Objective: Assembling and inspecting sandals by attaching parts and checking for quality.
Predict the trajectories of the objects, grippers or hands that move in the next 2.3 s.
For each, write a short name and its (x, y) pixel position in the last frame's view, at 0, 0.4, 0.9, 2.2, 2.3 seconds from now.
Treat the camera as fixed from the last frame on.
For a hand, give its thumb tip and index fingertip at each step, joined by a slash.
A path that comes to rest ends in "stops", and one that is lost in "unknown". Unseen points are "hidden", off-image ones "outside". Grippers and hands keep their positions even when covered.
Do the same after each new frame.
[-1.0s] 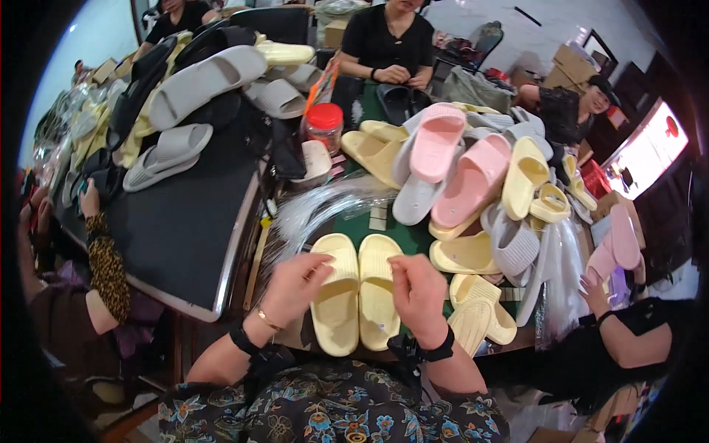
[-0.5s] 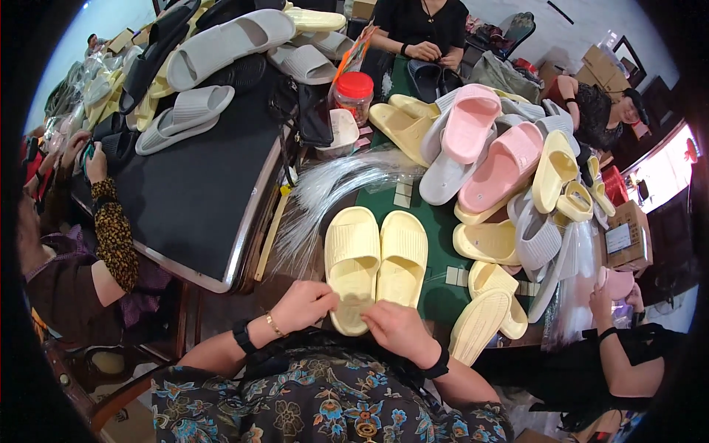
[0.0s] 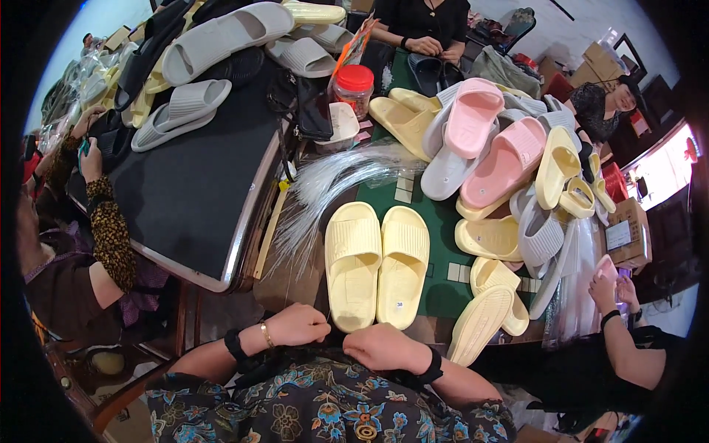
thin clear plastic tie: hidden hidden (330, 205) (375, 206) (375, 206)
left hand: (327, 329)/(318, 336) (357, 272)/(342, 278) (336, 212)/(326, 216) (371, 210)/(368, 209) (371, 211)/(368, 210)
right hand: (348, 354)/(351, 350) (386, 281)/(383, 273) (394, 283)/(386, 268) (382, 209)/(383, 205) (382, 208)/(383, 205)

